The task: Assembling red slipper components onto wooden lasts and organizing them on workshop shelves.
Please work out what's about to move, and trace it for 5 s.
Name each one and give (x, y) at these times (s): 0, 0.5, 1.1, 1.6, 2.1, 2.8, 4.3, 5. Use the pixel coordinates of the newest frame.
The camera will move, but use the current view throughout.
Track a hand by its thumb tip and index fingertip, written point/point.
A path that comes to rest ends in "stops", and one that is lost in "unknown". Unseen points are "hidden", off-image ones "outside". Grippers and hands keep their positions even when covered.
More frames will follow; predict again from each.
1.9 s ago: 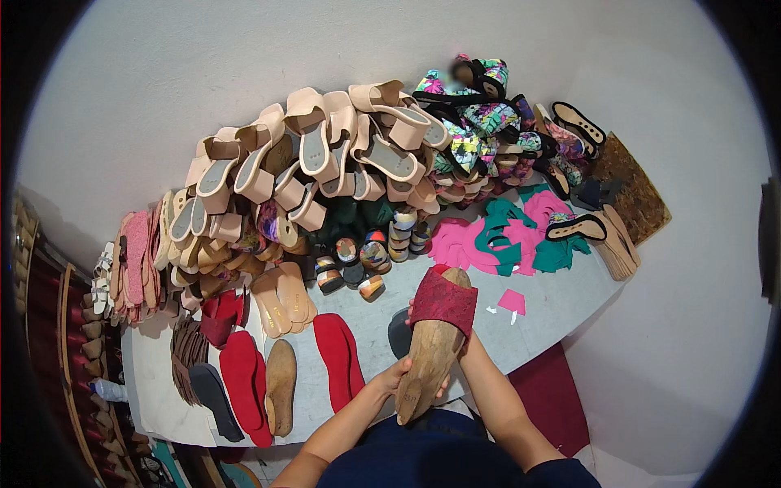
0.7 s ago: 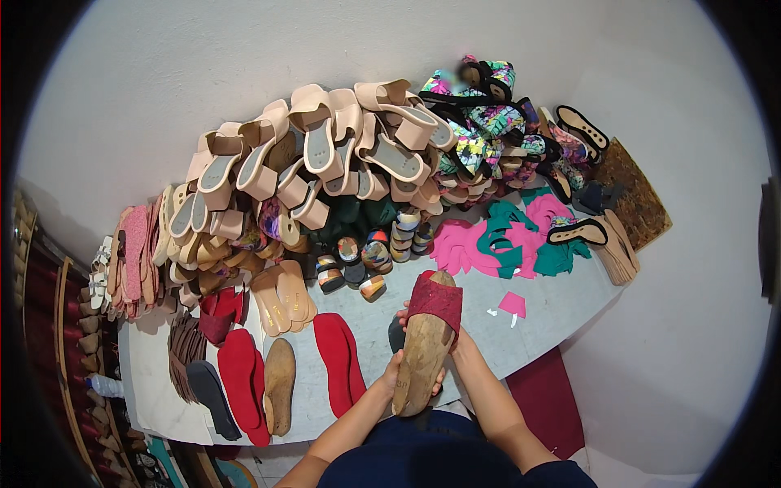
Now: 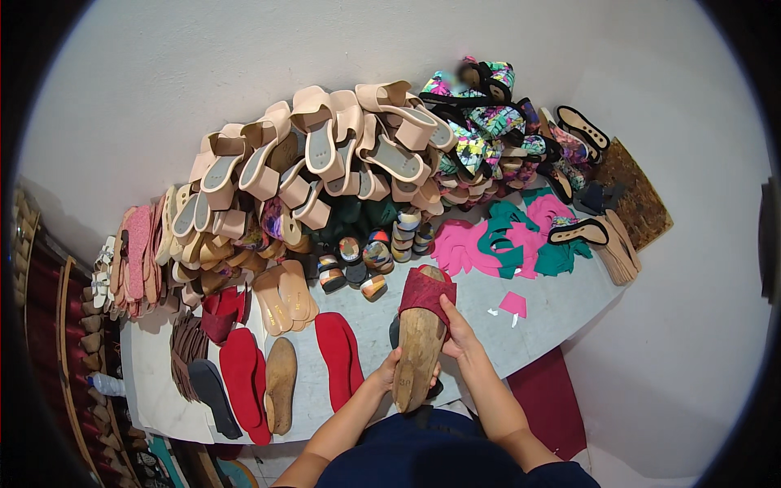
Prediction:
red slipper with patterned strap: (427, 301) (429, 304) (431, 301) (438, 312) (432, 308) (428, 316) (426, 315) (375, 279)
wooden shoe last: (420, 342) (423, 343) (423, 340) (428, 347) (423, 344) (419, 350) (417, 350) (392, 315)
left hand: (394, 348)/(439, 350) (398, 354)/(440, 355) (402, 351)/(438, 349) (403, 356)/(440, 361) (399, 352)/(438, 356) (398, 354)/(434, 364) (398, 355)/(431, 363) (357, 312)/(392, 308)
right hand: (443, 295)/(421, 295) (449, 297)/(420, 299) (455, 294)/(428, 296) (469, 268)/(422, 280) (463, 282)/(425, 284) (443, 299)/(425, 293) (439, 296)/(446, 270) (393, 348)/(409, 302)

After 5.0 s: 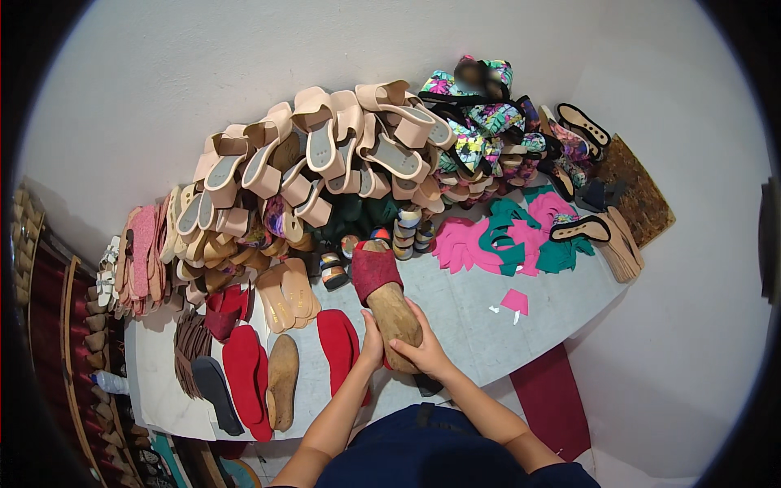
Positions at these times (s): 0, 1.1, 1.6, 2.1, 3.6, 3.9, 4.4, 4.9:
red slipper with patterned strap: (376, 276) (381, 316) (369, 324) (357, 327) (346, 323) (357, 330) (375, 339) (373, 337)
wooden shoe last: (392, 311) (438, 312) (428, 308) (424, 314) stops
left hand: (358, 309)/(393, 305) (394, 332)/(399, 325) (382, 335)/(389, 328) (352, 335)/(359, 332) (341, 332)/(358, 327) (350, 337)/(368, 336) (378, 354)/(382, 353) (361, 347)/(381, 343)
right hand: (393, 344)/(409, 299) (434, 328)/(450, 299) (424, 327)/(446, 304) (375, 347)/(369, 343) (358, 363)/(354, 349) (401, 338)/(401, 325) (392, 315)/(384, 314) (423, 311)/(416, 302)

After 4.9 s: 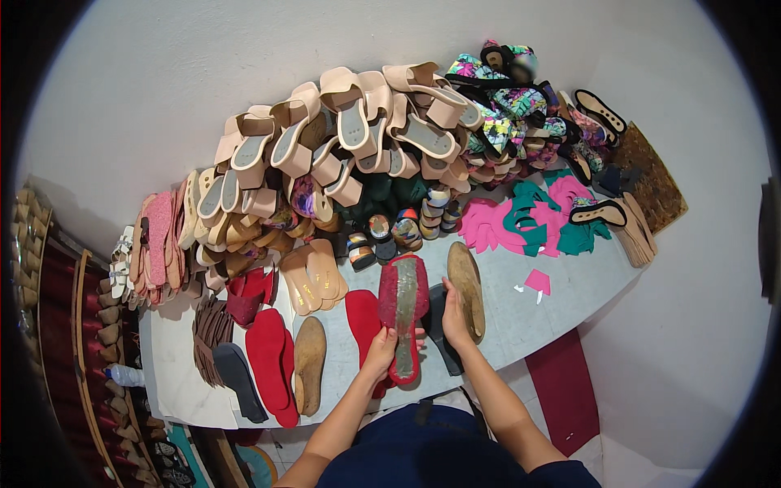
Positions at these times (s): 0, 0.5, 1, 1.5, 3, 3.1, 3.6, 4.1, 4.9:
red slipper with patterned strap: (404, 316) (393, 319) (394, 323) (386, 311) (382, 318) (385, 314) (388, 303) (393, 309) (395, 319)
black rubber outsole: (439, 326) (437, 320) (444, 313) (405, 319) (386, 313) (393, 316) (395, 313) (401, 318) (400, 332)
left hand: (393, 326)/(410, 322) (376, 328)/(404, 326) (375, 329)/(406, 331) (383, 328)/(403, 325) (405, 335)/(405, 322) (409, 338)/(408, 325) (411, 339)/(408, 317) (403, 364)/(418, 326) (396, 371)/(413, 332)
right hand: (452, 289)/(443, 281) (430, 327)/(447, 298) (432, 329)/(460, 299) (397, 333)/(426, 305) (414, 264)/(415, 255) (403, 234)/(408, 234) (396, 217)/(411, 244) (407, 228)/(416, 249) (406, 244)/(409, 264)

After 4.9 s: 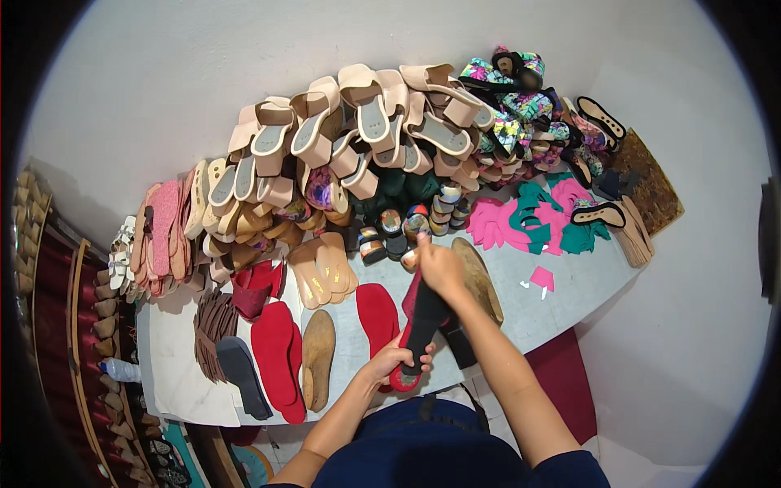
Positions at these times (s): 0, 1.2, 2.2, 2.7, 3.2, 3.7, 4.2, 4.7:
red slipper with patterned strap: (409, 310) (426, 304) (413, 303) (423, 321) (420, 327) (415, 322) (404, 315) (387, 309)
black rubber outsole: (426, 316) (445, 310) hidden hidden hidden hidden hidden hidden
multicolored block heel: (410, 260) (410, 260) (410, 260) (410, 260) (410, 260) (410, 260) (402, 254) (395, 248)
left hand: (411, 362)/(426, 324) (433, 361)/(434, 323) (394, 347)/(399, 318) (409, 322)/(433, 330) (427, 351)/(431, 343) (423, 342)/(419, 325) (410, 334)/(408, 307) (389, 310)/(405, 303)
right hand: (422, 237)/(422, 257) (454, 215)/(455, 250) (436, 261)/(429, 269) (432, 263)/(422, 265) (423, 277)/(417, 278) (411, 272)/(409, 274) (399, 263)/(401, 266) (390, 240)/(391, 245)

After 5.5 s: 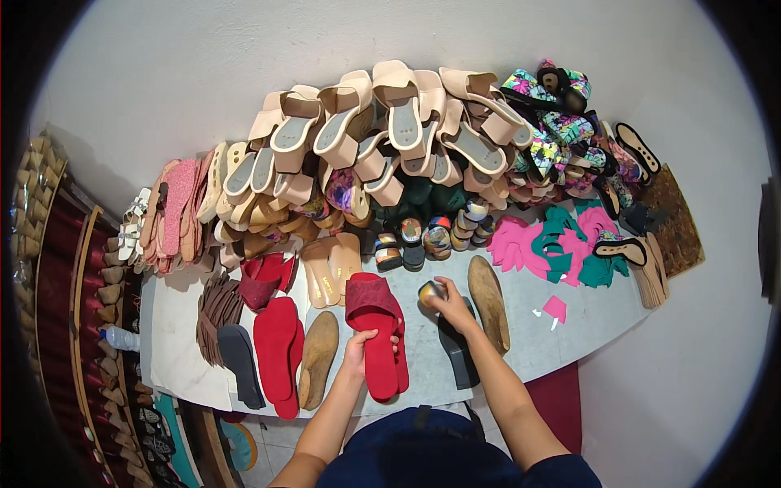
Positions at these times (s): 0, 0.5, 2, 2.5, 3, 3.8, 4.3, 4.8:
red slipper with patterned strap: (375, 332) (374, 334) (432, 319) (427, 323) (446, 323) (429, 321) stops
multicolored block heel: (431, 295) (427, 320) hidden hidden (427, 357) hidden hidden hidden
left hand: (375, 330)/(394, 319) (372, 331)/(395, 321) (426, 355)/(425, 350) (422, 357)/(419, 351) (456, 359)/(455, 356) (423, 364)/(418, 359) (425, 366)/(418, 362) (423, 368)/(410, 355)
right hand: (432, 295)/(435, 281) (422, 332)/(433, 303) (439, 270)/(436, 270) (433, 274)/(430, 276) (436, 276)/(432, 276) (427, 274)/(424, 271) (423, 277)/(422, 274) (422, 280)/(425, 275)

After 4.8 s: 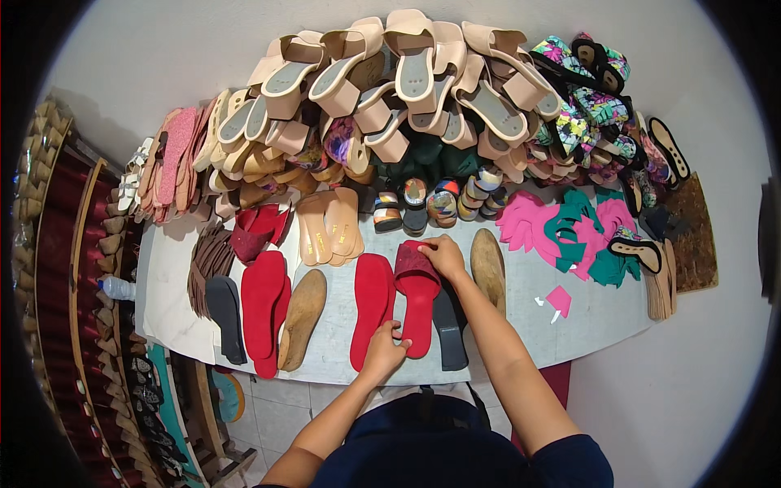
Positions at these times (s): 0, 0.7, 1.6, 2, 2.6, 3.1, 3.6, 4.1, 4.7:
red slipper with patterned strap: (417, 296) (415, 295) (417, 295) (420, 293) (420, 294) (418, 298) (418, 312) (372, 306) (204, 368)
left hand: (409, 342)/(397, 326) (409, 341)/(400, 337) (409, 341)/(400, 337) (419, 345)/(407, 336) (417, 335)/(416, 334) (411, 346)/(408, 337) (399, 366)/(392, 347) (376, 368)/(368, 347) (241, 406)/(241, 394)
right hand: (420, 248)/(425, 243) (419, 316)/(429, 297) (432, 317)/(441, 309) (420, 333)/(429, 326) (430, 319)/(427, 319) (450, 274)/(430, 277) (447, 260)/(436, 264) (368, 241)/(369, 243) (166, 323)/(167, 324)

